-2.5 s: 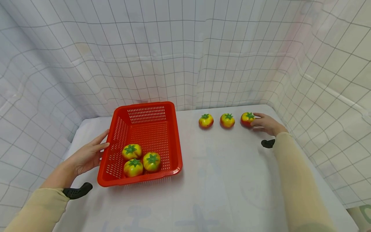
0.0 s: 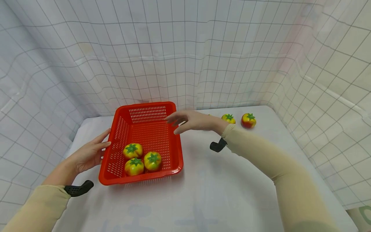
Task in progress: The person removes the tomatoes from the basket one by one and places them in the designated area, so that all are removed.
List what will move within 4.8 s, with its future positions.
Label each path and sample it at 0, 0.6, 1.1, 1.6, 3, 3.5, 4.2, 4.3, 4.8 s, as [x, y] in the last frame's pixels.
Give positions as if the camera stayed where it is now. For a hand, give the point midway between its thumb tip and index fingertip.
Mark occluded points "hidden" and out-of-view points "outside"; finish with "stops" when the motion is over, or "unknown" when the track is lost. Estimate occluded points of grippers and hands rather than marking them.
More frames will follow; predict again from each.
yellow-red tomato with green stem: [152, 161] [152, 161] [152, 161] [152, 161] [152, 164] [152, 160] [163, 140] [165, 137] [181, 127]
right hand: [164, 127] [147, 141] [145, 151] [144, 156] [146, 165] [147, 160] [157, 139] [160, 136] [176, 127]

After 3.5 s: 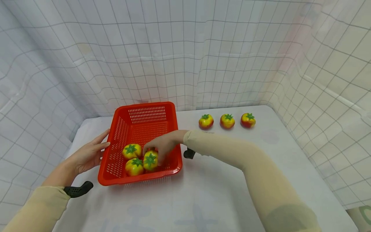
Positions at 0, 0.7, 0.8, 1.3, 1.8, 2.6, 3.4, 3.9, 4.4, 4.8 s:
yellow-red tomato with green stem: [151, 160] [162, 140] [164, 137] [180, 127] [195, 125] [205, 133] [209, 139] [211, 142] stops
right hand: [146, 161] [156, 139] [159, 137] [175, 127] [189, 125] [200, 133] [204, 139] stops

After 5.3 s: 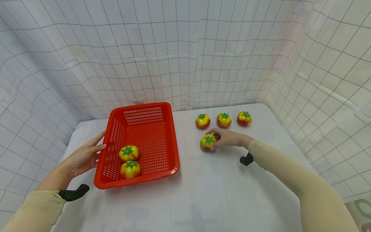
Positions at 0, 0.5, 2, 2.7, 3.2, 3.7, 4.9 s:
right hand: [202, 141] [202, 142] [210, 133] [196, 122] [169, 121] [136, 122] [122, 143]

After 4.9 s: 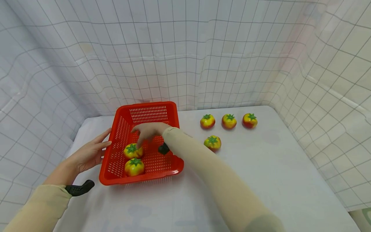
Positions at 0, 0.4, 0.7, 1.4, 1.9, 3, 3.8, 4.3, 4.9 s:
yellow-red tomato with green stem: [133, 151] [133, 151] [133, 151] [132, 151] [131, 152] [138, 135] [172, 116] [193, 113] [213, 116]
right hand: [128, 141] [130, 145] [130, 148] [129, 150] [128, 152] [134, 135] [168, 116] [189, 114] [208, 116]

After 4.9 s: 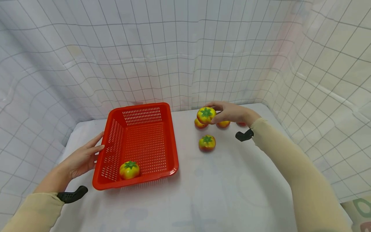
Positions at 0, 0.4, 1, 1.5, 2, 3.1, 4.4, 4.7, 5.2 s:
yellow-red tomato with green stem: [206, 115] [216, 117] [222, 123] [225, 128] [228, 133] [229, 138] stops
right hand: [201, 116] [211, 117] [218, 123] [221, 128] [223, 132] [224, 138] [226, 139] stops

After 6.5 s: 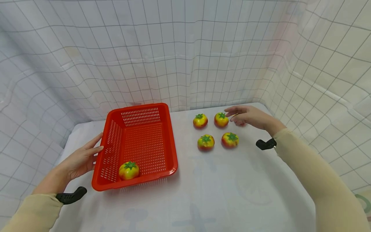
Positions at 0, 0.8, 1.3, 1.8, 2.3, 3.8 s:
right hand: [222, 116] [149, 131] [129, 145] [123, 162] [125, 168] [120, 170]

